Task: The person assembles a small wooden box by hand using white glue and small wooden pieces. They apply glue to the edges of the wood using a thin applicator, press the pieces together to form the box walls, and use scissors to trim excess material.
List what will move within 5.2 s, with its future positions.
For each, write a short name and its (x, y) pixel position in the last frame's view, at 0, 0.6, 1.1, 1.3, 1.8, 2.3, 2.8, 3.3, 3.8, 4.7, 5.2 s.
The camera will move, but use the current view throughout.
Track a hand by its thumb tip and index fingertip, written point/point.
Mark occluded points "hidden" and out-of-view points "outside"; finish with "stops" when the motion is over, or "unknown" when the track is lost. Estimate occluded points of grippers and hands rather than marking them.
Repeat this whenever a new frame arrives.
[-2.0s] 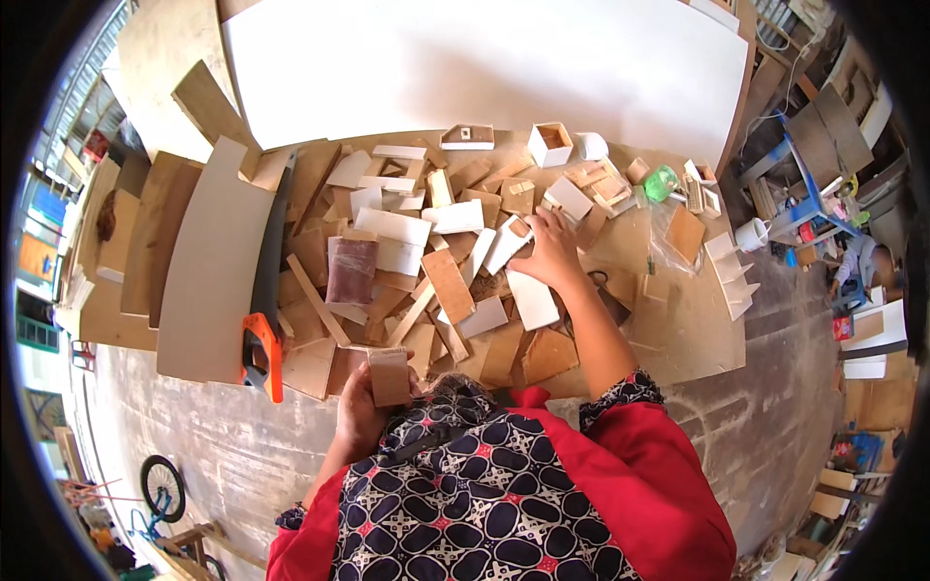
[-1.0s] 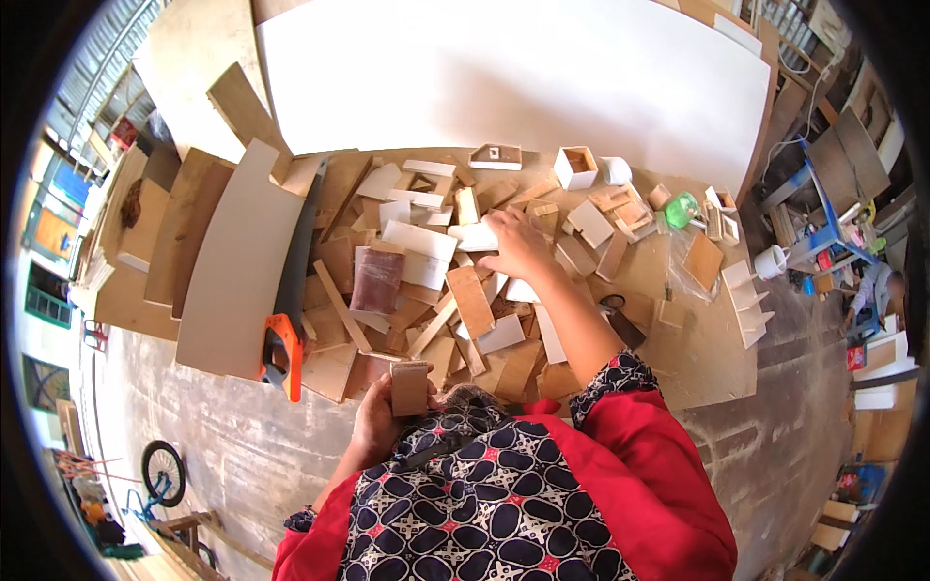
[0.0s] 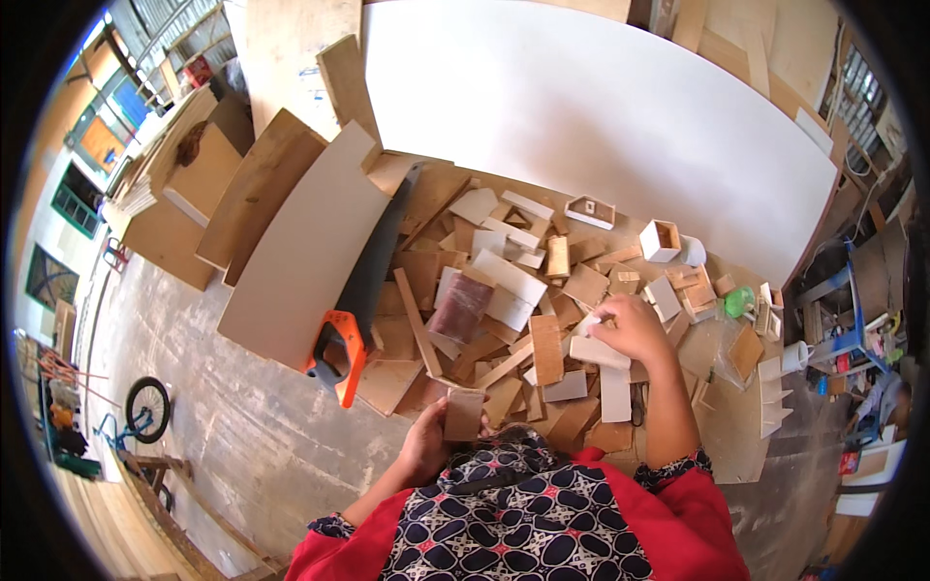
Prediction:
small brown wooden block: (464, 415) (444, 411) (458, 410) (470, 407) (466, 409) (453, 412) (495, 378) (502, 380) (529, 383) stops
maroon sandpaper: (461, 308) (482, 303) (722, 388) (734, 428) stops
white-faced box assembly with two wooden walls: hidden hidden hidden hidden hidden hidden hidden (690, 313) (683, 342) (594, 391) (591, 396)
U-shaped wooden piece: (696, 292) (696, 292) (696, 292) (696, 292) (696, 292) (696, 292) (705, 299) (708, 319) (684, 359) (625, 430) (640, 403)
white rectangular plank: (593, 324) (596, 343) (599, 359) stops
left hand: (444, 399)/(482, 398) (419, 397)/(453, 393) (444, 388)/(481, 396) (460, 384)/(493, 393) (457, 386)/(490, 394) (442, 393)/(473, 394) (499, 377)/(500, 354) (502, 378)/(502, 353) (551, 390)/(550, 354) (588, 393)/(603, 389) (578, 394)/(602, 390)
right hand: (591, 330)/(593, 313) (503, 318)/(488, 280) (701, 408)/(729, 399) (714, 442)/(738, 444) (709, 349)/(724, 337) (691, 300)/(705, 290) (698, 303)/(703, 301) (696, 328)/(703, 313) (678, 382)/(684, 360) (633, 433)/(635, 404) (646, 415)/(647, 393)

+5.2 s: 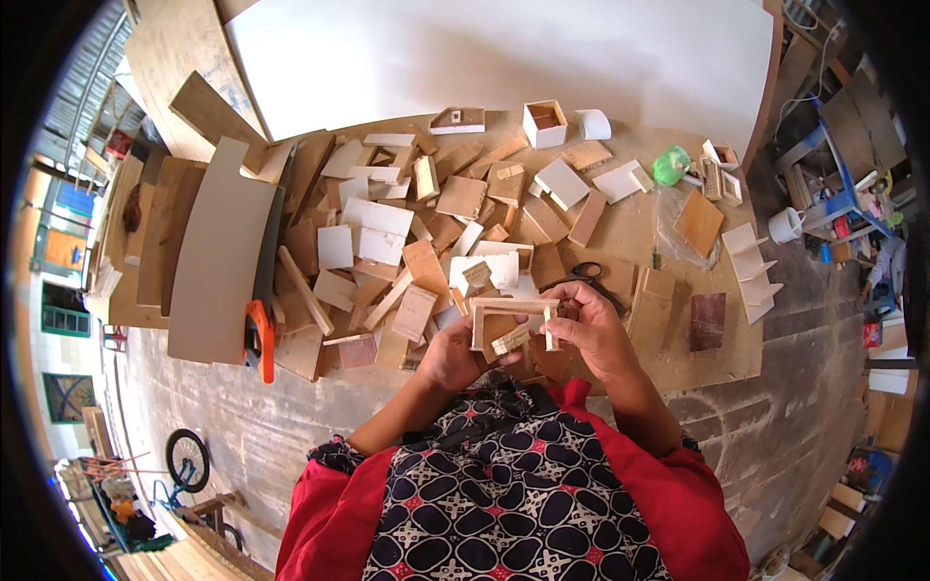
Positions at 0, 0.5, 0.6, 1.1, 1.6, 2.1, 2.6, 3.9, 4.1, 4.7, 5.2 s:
white-faced box assembly with two wooden walls: (493, 312) (491, 315) (491, 314) (488, 308) (491, 316) (493, 323) (503, 322) (523, 319) (524, 335) stops
U-shaped wooden piece: (514, 312) (540, 275) (544, 274) (581, 259) (581, 264) (588, 274) (588, 274) (583, 278) (584, 279) (573, 292) (573, 300)
small thin wooden tile: hidden hidden hidden (491, 295) (497, 300) (500, 304) (521, 304) (629, 241) stops
left hand: (474, 313)/(507, 303) (475, 307)/(507, 297) (474, 308)/(503, 295) (471, 318)/(508, 305) (471, 325)/(514, 303) (470, 327)/(516, 305) (481, 325)/(524, 321) (496, 342)/(507, 284) (495, 338)/(505, 281) (500, 343)/(493, 293) (502, 345)/(496, 299)
right hand: (549, 323)/(548, 297) (567, 305)/(576, 286) (568, 300)/(578, 283) (602, 278)/(610, 268) (605, 273)/(606, 272) (637, 256)/(639, 254) (532, 319)/(532, 288) (591, 283)/(598, 264) (590, 285)/(598, 267) (584, 296)/(589, 293) (579, 300)/(574, 292)

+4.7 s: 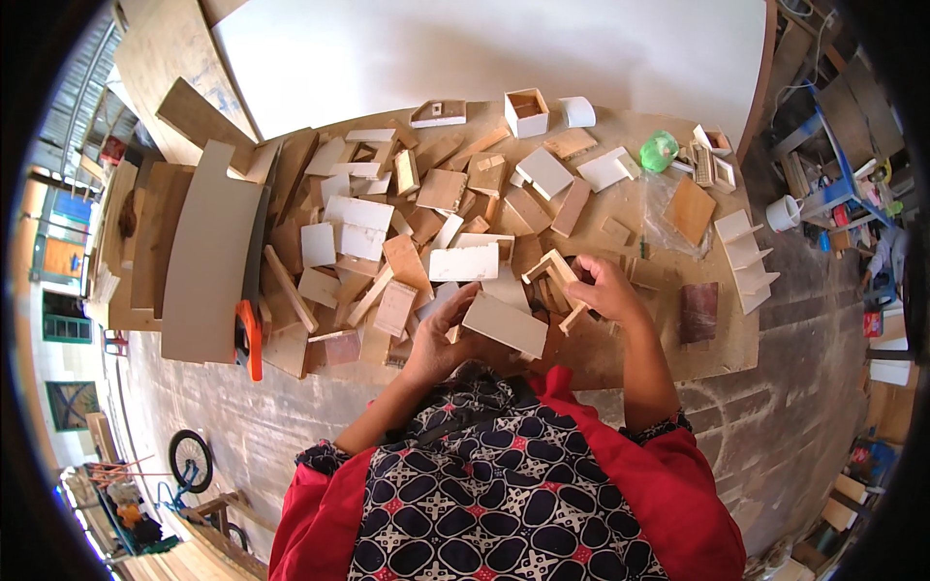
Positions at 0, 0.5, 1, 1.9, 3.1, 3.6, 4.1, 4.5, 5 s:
white-faced box assembly with two wooden walls: (506, 324) (506, 330) (490, 301) (501, 327) (480, 348) (480, 352) (475, 323) (494, 312) (508, 306)
left hand: (484, 337)/(475, 286) (485, 339)/(479, 292) (462, 320)/(475, 307) (461, 335)/(493, 340) (464, 328)/(467, 308) (465, 330)/(477, 300) (470, 305)/(457, 278) (477, 319)/(478, 299) (487, 346)/(450, 275)
right hand: (569, 287)/(575, 284) (565, 292)/(560, 284) (566, 284)/(562, 273) (524, 285)/(536, 280) (496, 322)/(504, 320) (505, 311)/(513, 327) (486, 346)/(494, 323) (502, 312)/(493, 318) (522, 314)/(500, 309)

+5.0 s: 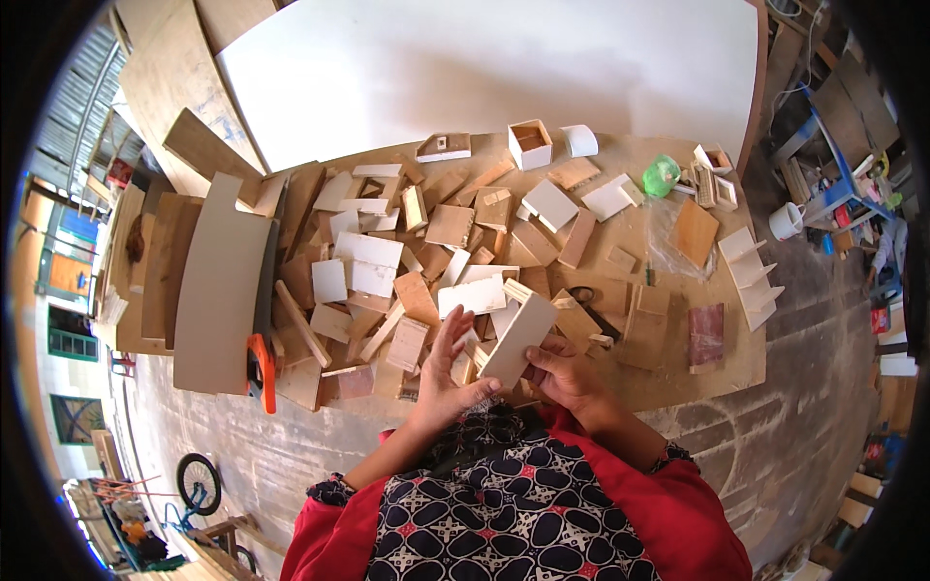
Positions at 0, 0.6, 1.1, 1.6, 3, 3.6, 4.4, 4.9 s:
white-faced box assembly with two wooden walls: (517, 340) (477, 327) (496, 331) (483, 322) (491, 329) (479, 317) (394, 313) (414, 313)
left hand: (498, 380)/(460, 311) (436, 340)/(477, 341) (446, 340)/(492, 358) (460, 358)/(477, 362) (506, 389)/(509, 370) (464, 367)/(484, 367) (365, 343)/(387, 338) (391, 330)/(421, 321)
right hand: (532, 348)/(510, 343) (556, 329)/(545, 324) (537, 348)/(530, 323) (539, 350)/(541, 325) (531, 321)/(529, 332) (543, 329)/(551, 333) (519, 367)/(512, 332) (572, 308)/(568, 295)

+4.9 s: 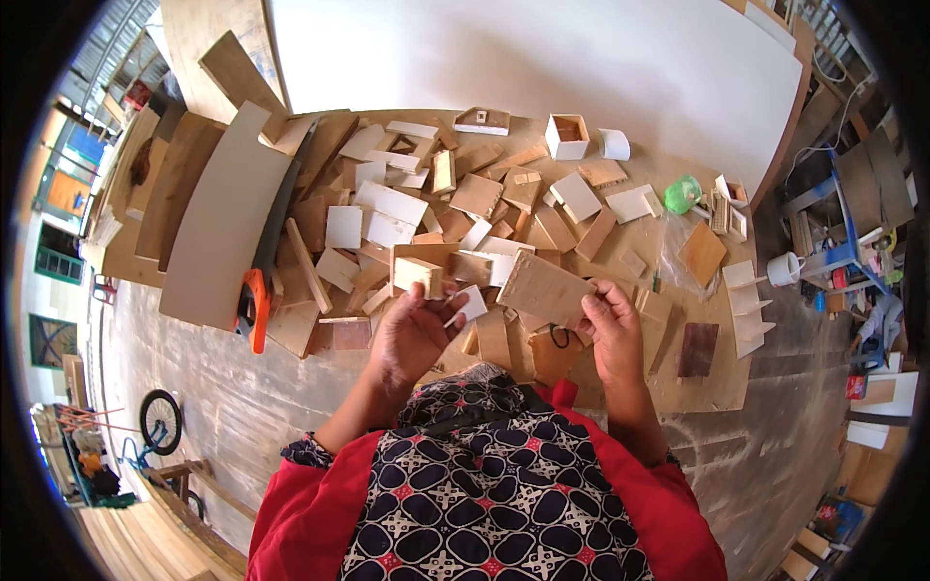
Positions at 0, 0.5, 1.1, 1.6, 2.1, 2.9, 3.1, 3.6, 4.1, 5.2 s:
white-faced box assembly with two wooden walls: (433, 272) (483, 294) (503, 318) (510, 320) (500, 315) (490, 315) (489, 322) (497, 328) (500, 341) (385, 389)
white-faced rectangular plywood panel: (546, 290) (507, 311) (548, 349) (559, 327) (543, 311) (533, 306) (529, 309) (535, 320) (535, 336) (410, 374)
left hand: (407, 284)/(438, 280) (453, 317)/(486, 308) (496, 386)/(515, 358) (502, 376)/(514, 364) (504, 369)/(516, 354) (508, 373)/(513, 333) (482, 363)/(500, 345) (478, 350)/(490, 315) (476, 353)/(488, 289) (342, 390)/(403, 350)
right hand: (586, 296)/(583, 283) (546, 310)/(544, 297) (570, 317)/(575, 297) (564, 293)/(559, 272) (561, 280)/(542, 261) (532, 278)/(516, 258) (527, 283)/(510, 263) (532, 295)/(519, 274) (531, 310)/(519, 288) (555, 252)/(559, 241)

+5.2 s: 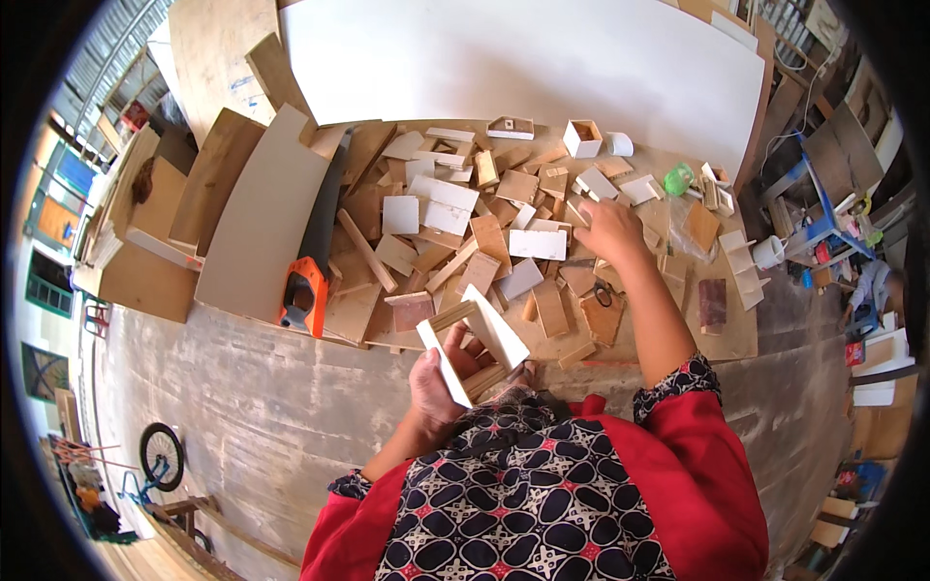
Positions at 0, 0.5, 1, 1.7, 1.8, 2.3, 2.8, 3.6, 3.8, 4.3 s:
white-faced box assembly with two wooden walls: (468, 350) (428, 368) (417, 384) (511, 368) (539, 343) (644, 279) (648, 267) (651, 254) (645, 254) (645, 260)
white-faced rectangular plywood panel: (497, 327) (457, 344) (446, 353) (545, 337) (570, 319) (667, 269) (671, 262) (670, 261) (665, 262) (667, 268)
left hand: (431, 351)/(477, 316) (391, 377)/(432, 330) (399, 403)/(425, 346) (499, 372)/(507, 290) (513, 324)/(544, 292) (609, 251)/(631, 238) (642, 238)/(637, 213) (631, 217)/(648, 221) (631, 220)/(642, 225) (641, 235)/(631, 231)
right hand: (591, 228)/(592, 220) (600, 234)/(595, 230) (469, 378)/(456, 343) (559, 366)/(549, 323) (585, 350)/(577, 309) (672, 320)/(677, 265) (667, 315)/(665, 269) (664, 301)/(666, 266) (659, 300)/(656, 273) (664, 302)/(662, 273)

